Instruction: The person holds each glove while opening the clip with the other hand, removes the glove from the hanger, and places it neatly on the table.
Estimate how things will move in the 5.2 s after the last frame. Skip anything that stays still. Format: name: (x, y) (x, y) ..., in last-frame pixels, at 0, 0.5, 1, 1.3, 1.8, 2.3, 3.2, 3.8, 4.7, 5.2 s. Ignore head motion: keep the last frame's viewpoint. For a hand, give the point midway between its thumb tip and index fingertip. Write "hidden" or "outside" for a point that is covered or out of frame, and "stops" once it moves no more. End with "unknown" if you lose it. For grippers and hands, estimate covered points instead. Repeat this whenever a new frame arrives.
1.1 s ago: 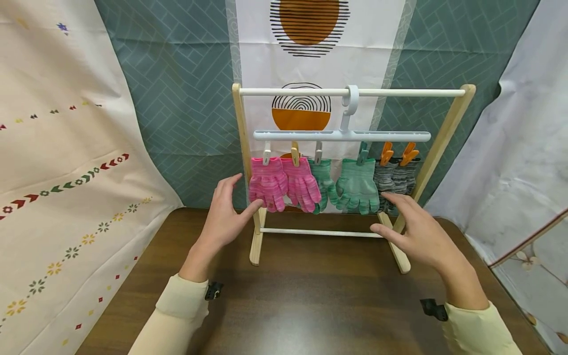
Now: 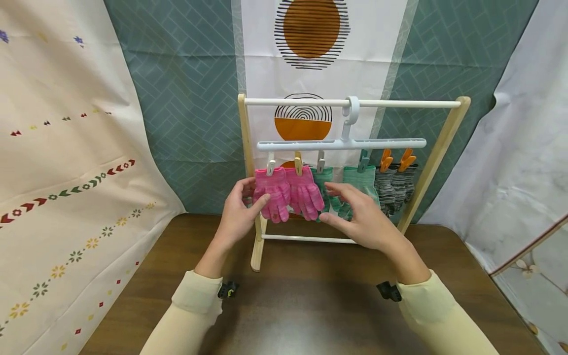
pink knit glove: (272, 193) (273, 198) (274, 204) (273, 206) (274, 208) (270, 209) (256, 214) (236, 217) (220, 220) (214, 220)
left hand: (260, 187) (265, 189) (267, 189) (267, 189) (268, 191) (261, 192) (248, 199) (225, 203) (209, 206) (203, 206)
right hand: (321, 201) (292, 187) (276, 170) (273, 166) (268, 164) (268, 165) (267, 165) (265, 164) (268, 162) (272, 169)

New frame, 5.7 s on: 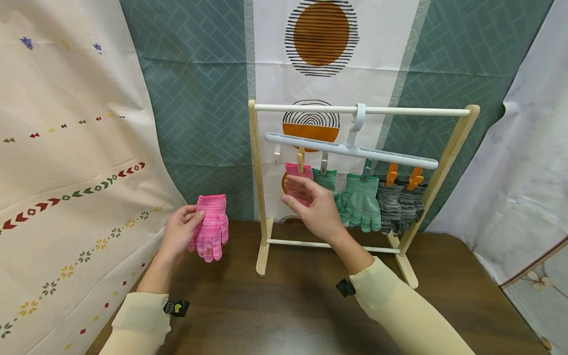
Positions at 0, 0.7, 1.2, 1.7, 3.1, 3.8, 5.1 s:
pink knit glove: (210, 227) (203, 231) (204, 237) (202, 241) (201, 251) stops
left hand: (200, 210) (196, 215) (197, 222) (194, 228) (204, 214) (229, 210) (251, 225)
right hand: (281, 189) (294, 208) (304, 216) (311, 219) (320, 202) (313, 185) (297, 153)

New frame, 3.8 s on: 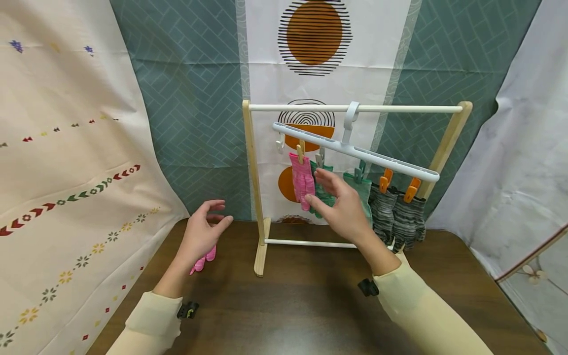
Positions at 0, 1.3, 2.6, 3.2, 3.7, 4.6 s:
pink knit glove: (303, 180) (303, 180) (292, 193) (299, 209) (303, 212) (297, 218)
left hand: (225, 211) (247, 226) (252, 222) (276, 198) (292, 196) (289, 200)
right hand: (308, 184) (292, 153) (294, 156) (298, 164) stops

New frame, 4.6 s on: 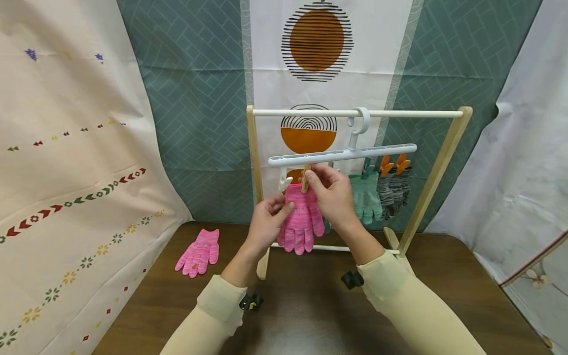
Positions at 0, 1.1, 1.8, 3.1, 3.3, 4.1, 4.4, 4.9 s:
pink knit glove: (301, 219) (295, 225) (284, 231) (268, 234) (265, 233) (252, 234) (244, 235) (239, 236)
left hand: (292, 202) (286, 211) (275, 218) (258, 220) (256, 220) (242, 220) (234, 220) (232, 220)
right hand: (304, 169) (303, 170) (302, 170) (305, 170) (306, 172) (315, 188) (317, 195) (326, 210)

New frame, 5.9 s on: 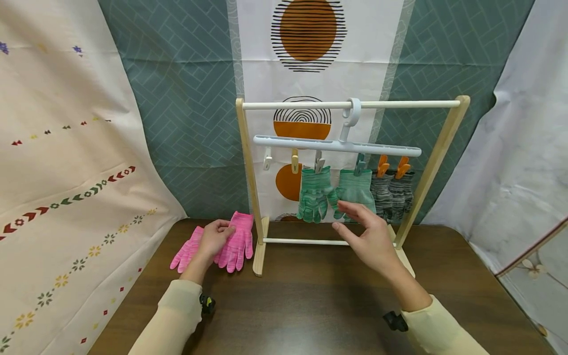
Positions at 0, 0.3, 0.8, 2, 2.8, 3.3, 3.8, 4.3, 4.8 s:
pink knit glove: (237, 242) (237, 242) (238, 244) (222, 258) stops
green knit glove: (314, 195) (314, 195) (314, 195) (314, 195) (314, 195) (314, 195) (303, 206) (297, 211) (304, 211)
left hand: (231, 227) (231, 228) (231, 232) (228, 227) (236, 223) (245, 222) (259, 219) (282, 205) (301, 195)
right hand: (334, 215) (335, 213) (336, 209) (330, 183) (320, 169) (316, 161) (314, 163) stops

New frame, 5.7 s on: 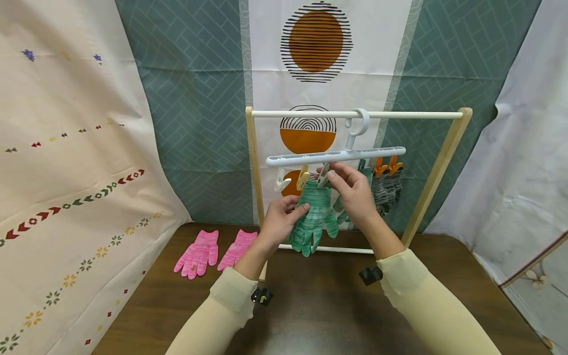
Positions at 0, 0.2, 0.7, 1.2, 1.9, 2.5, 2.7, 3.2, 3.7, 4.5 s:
green knit glove: (313, 216) (313, 216) (314, 217) (313, 217) (309, 220) (304, 225) (302, 228) (290, 233) (273, 240) (247, 247)
left hand: (307, 205) (307, 205) (307, 205) (305, 205) (302, 209) (298, 214) (296, 215) (283, 221) (267, 228) (239, 236)

